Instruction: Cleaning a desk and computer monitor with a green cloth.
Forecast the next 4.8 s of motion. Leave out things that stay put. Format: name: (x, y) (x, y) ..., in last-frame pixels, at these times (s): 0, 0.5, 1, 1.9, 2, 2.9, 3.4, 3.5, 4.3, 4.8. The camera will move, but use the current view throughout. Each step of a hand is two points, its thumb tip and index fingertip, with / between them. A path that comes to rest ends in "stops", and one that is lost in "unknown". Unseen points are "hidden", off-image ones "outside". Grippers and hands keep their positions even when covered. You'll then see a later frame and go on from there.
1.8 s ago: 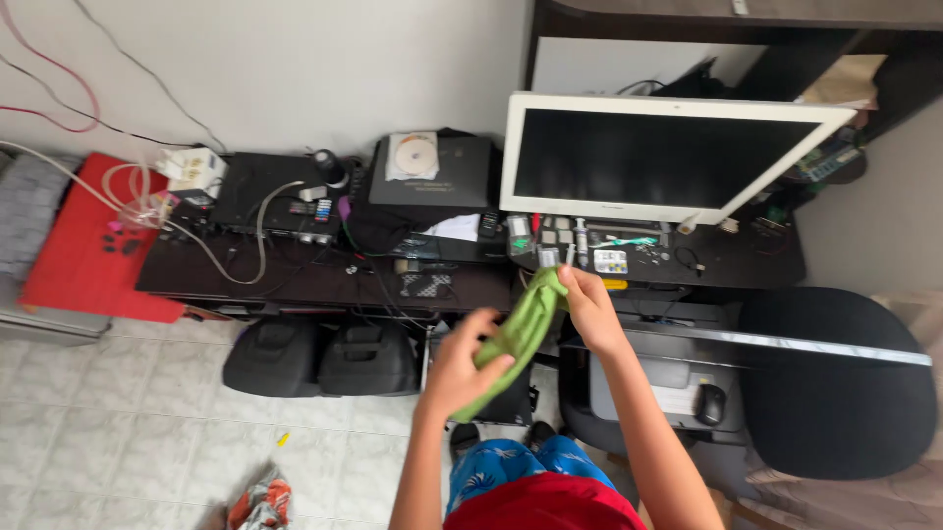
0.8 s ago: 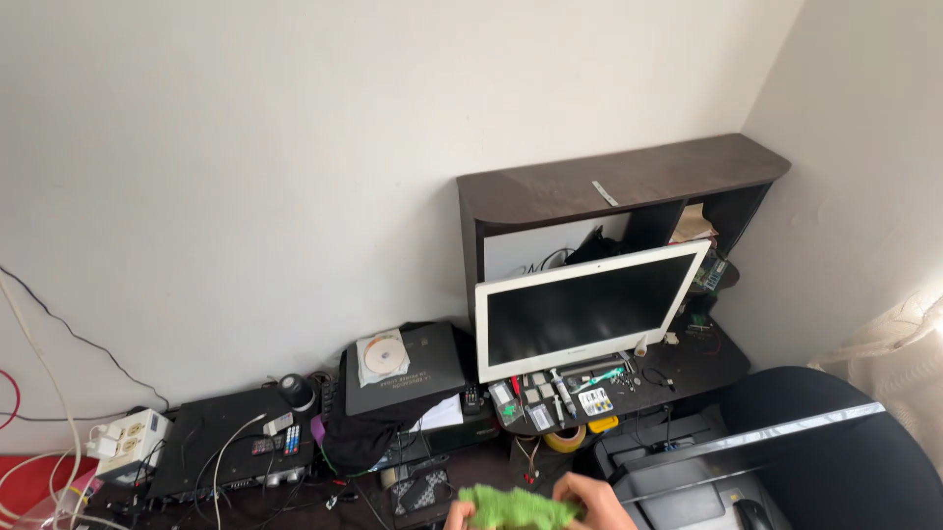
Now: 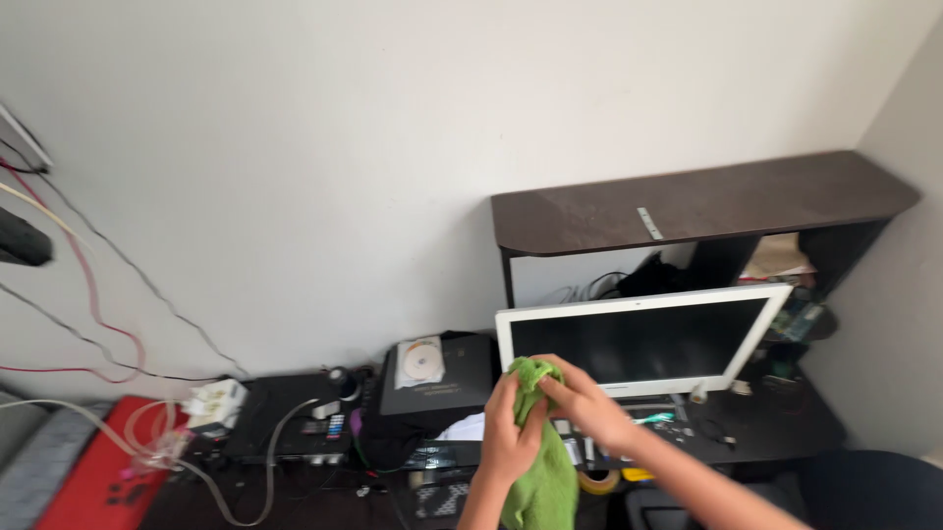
green cloth: (539, 449) (503, 301) (503, 263) (472, 289) (475, 289) (477, 270) (474, 271) (469, 265) (474, 275) (467, 282)
left hand: (552, 402)/(541, 369) (516, 252)/(505, 241) (510, 252)/(509, 245) (494, 260)/(494, 255) (504, 256)/(503, 251) (506, 239)/(502, 232) (494, 234)/(491, 230) (499, 234)/(495, 234) (515, 247)/(519, 248) (531, 264)/(537, 262)
right hand: (546, 377)/(528, 371) (555, 264)/(556, 249) (574, 223)/(576, 201) (565, 232)/(574, 214) (564, 230)/(572, 213) (567, 229)/(568, 212) (566, 239)/(571, 216) (563, 244)/(567, 220) (569, 251)/(563, 231) (557, 247)/(552, 230)

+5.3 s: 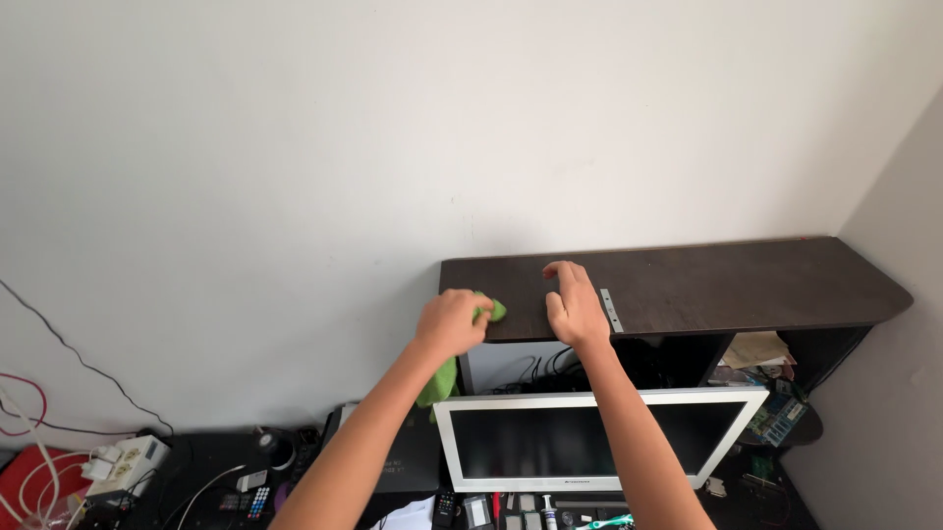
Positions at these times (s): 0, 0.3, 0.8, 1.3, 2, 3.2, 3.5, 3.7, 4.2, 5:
green cloth: (448, 356) (495, 369) (475, 363) (481, 362) (478, 383) (463, 277) (484, 311) (480, 306) (495, 294) (536, 304)
left hand: (494, 324)/(502, 320) (522, 337)/(529, 336) (512, 326)/(523, 324) (513, 303)/(518, 308) (512, 325)/(497, 304) (469, 200)/(496, 197) (501, 331)/(501, 300) (491, 320)/(493, 296) (511, 311)/(519, 295) (563, 322)/(570, 307)
right hand: (555, 300)/(550, 278) (556, 300)/(550, 278) (601, 299)/(594, 282) (595, 305)/(595, 280) (595, 310)/(601, 290) (618, 310)/(623, 297) (626, 304)/(631, 295) (625, 304)/(630, 295) (624, 304)/(631, 292) (627, 296)/(632, 286)

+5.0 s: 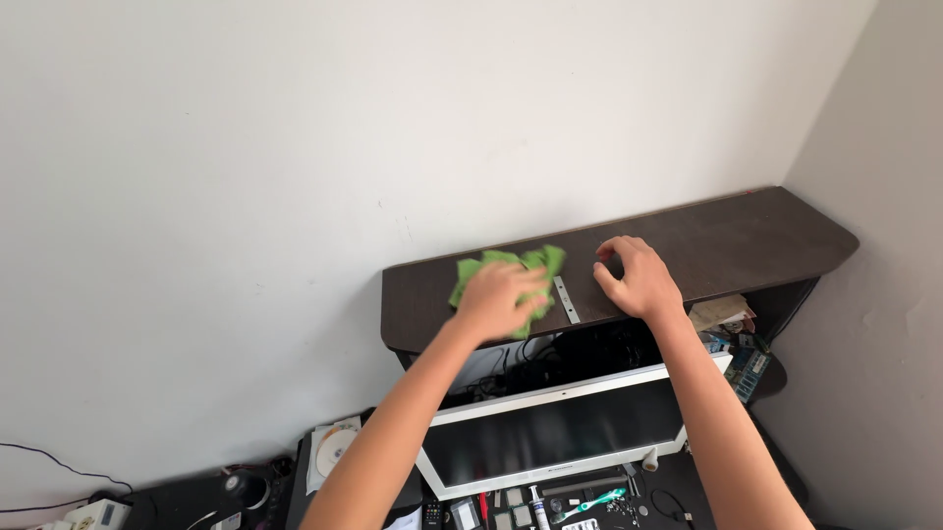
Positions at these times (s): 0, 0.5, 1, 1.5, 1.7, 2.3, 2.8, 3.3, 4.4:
green cloth: (510, 286) (540, 299) (556, 315) (523, 276) (526, 275) (522, 280) (528, 273) (548, 284) (523, 323)
left hand: (540, 299)/(543, 282) (571, 310)/(577, 298) (577, 304)/(582, 299) (547, 279)/(553, 270) (552, 279)/(557, 276) (547, 271)/(546, 260) (556, 278)/(551, 264) (564, 270)/(572, 265) (533, 318)/(543, 317)
right hand: (597, 261)/(600, 250) (602, 258)/(603, 251) (602, 254)/(602, 245) (596, 251)/(592, 235) (593, 253)/(588, 236) (622, 251)/(621, 234) (626, 252)/(638, 226) (630, 252)/(645, 221) (632, 252)/(647, 220)

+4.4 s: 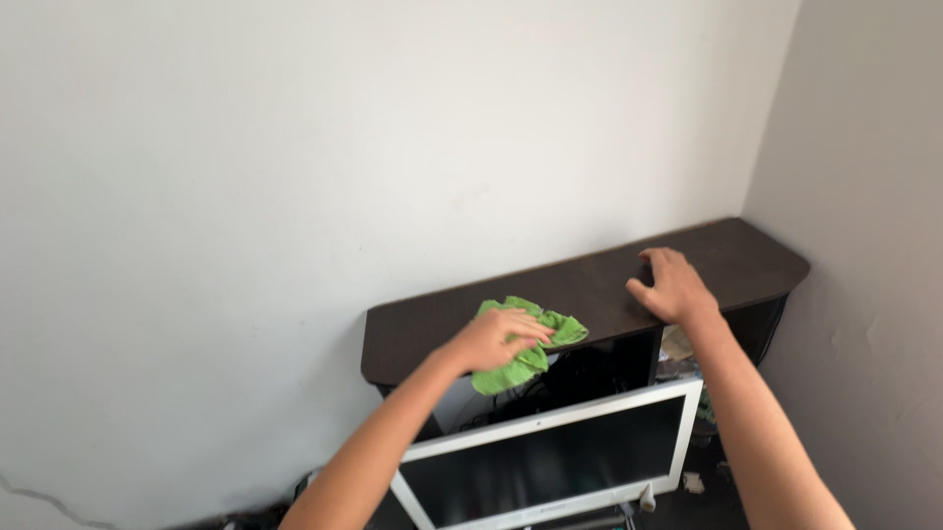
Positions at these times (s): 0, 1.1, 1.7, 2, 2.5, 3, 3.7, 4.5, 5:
green cloth: (523, 344) (410, 332) (406, 346) (408, 320) (421, 343) (447, 308) (440, 320) (463, 291) (465, 298)
left hand: (533, 340)/(543, 340) (413, 331)/(419, 302) (414, 346)/(422, 317) (414, 309)/(427, 290) (432, 339)/(451, 322) (472, 299)/(486, 278) (498, 303)/(492, 324) (492, 283)/(505, 273) (493, 289)/(506, 280)
right hand: (631, 281)/(646, 252) (457, 330)/(452, 291) (467, 322)/(471, 280) (466, 326)/(470, 286) (480, 310)/(477, 270) (502, 318)/(487, 284) (498, 308)/(500, 293) (518, 341)/(556, 314) (557, 338)/(538, 303)

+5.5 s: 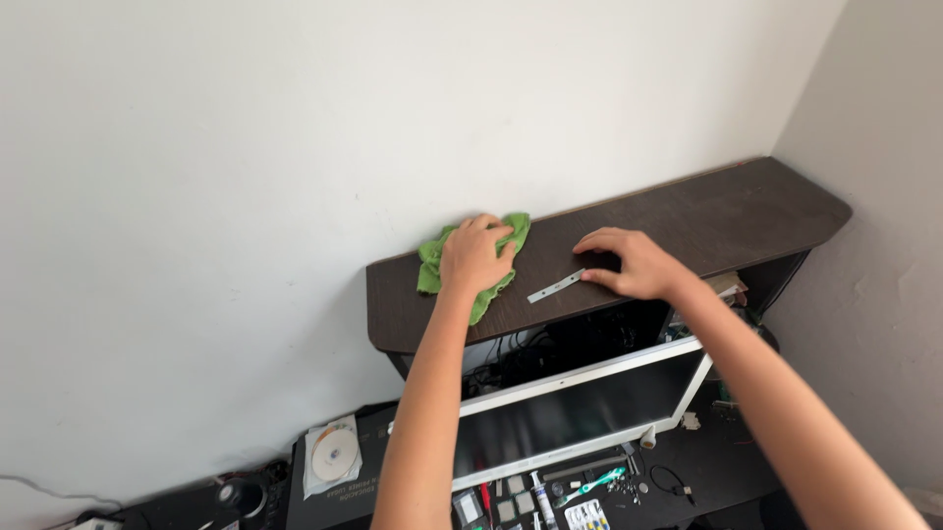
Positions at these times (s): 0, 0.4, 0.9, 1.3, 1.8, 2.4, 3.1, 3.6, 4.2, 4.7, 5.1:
green cloth: (469, 264) (487, 263) (496, 280) (429, 293) (434, 280) (429, 274) (449, 266) (494, 267) (509, 278) (513, 272) (514, 272)
small metal strip with holes: (556, 287) (548, 278) (557, 263) (549, 274) (543, 266) (525, 256) (563, 290) stops
left hand: (508, 242)/(509, 231) (535, 265)/(535, 262) (547, 302)/(547, 304) (478, 276)/(475, 281) (478, 268)/(478, 271) (475, 259)/(475, 261) (504, 260)/(507, 264) (557, 269)/(562, 272) (572, 266)/(574, 269) (568, 264)/(580, 261) (583, 243)/(588, 240)
right hand: (581, 278)/(572, 255) (570, 267)/(569, 251) (567, 263)/(567, 244) (577, 264)/(570, 255) (575, 281)/(576, 257) (560, 315)/(557, 267) (642, 289)/(632, 247) (645, 260)/(631, 246) (634, 269)/(627, 248) (628, 273)/(627, 248) (627, 275)/(627, 250)

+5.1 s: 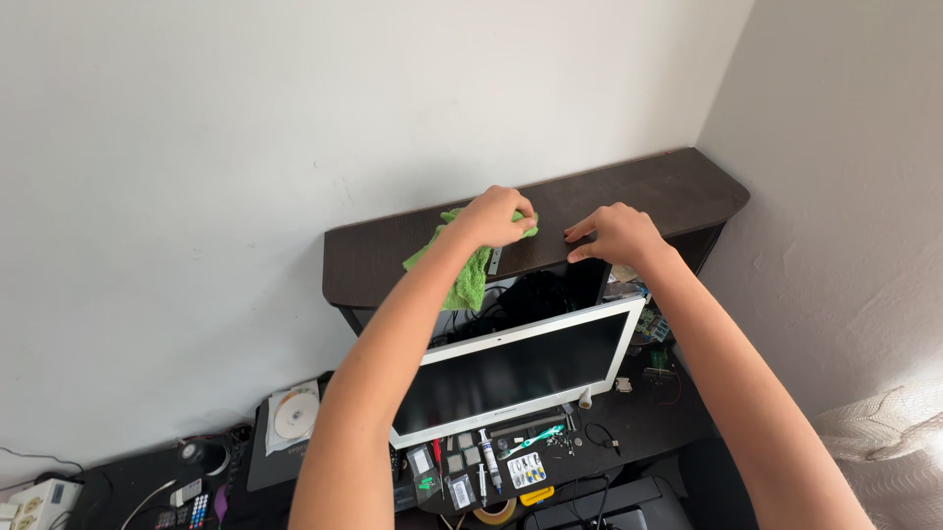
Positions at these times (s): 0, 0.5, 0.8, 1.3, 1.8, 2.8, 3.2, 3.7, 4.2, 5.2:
green cloth: (466, 259) (452, 265) (451, 276) (430, 279) (424, 285) (439, 260) (453, 265) (422, 301) (432, 289) (450, 293)
left hand: (530, 232)/(535, 230) (520, 222)/(529, 213) (495, 242)/(496, 241) (493, 247)/(497, 248) (496, 256)/(503, 256) (536, 237)/(541, 232) (555, 256)/(559, 251) (534, 264)/(535, 249) (537, 250)/(541, 246) (561, 254)/(565, 249)
right hand: (571, 262)/(572, 240) (565, 268)/(585, 208) (567, 267)/(584, 207) (568, 267)/(586, 207) (565, 269)/(585, 209) (564, 276)/(599, 199) (575, 253)/(594, 199) (595, 212)/(604, 194) (586, 227)/(605, 206) (600, 223)/(602, 214)

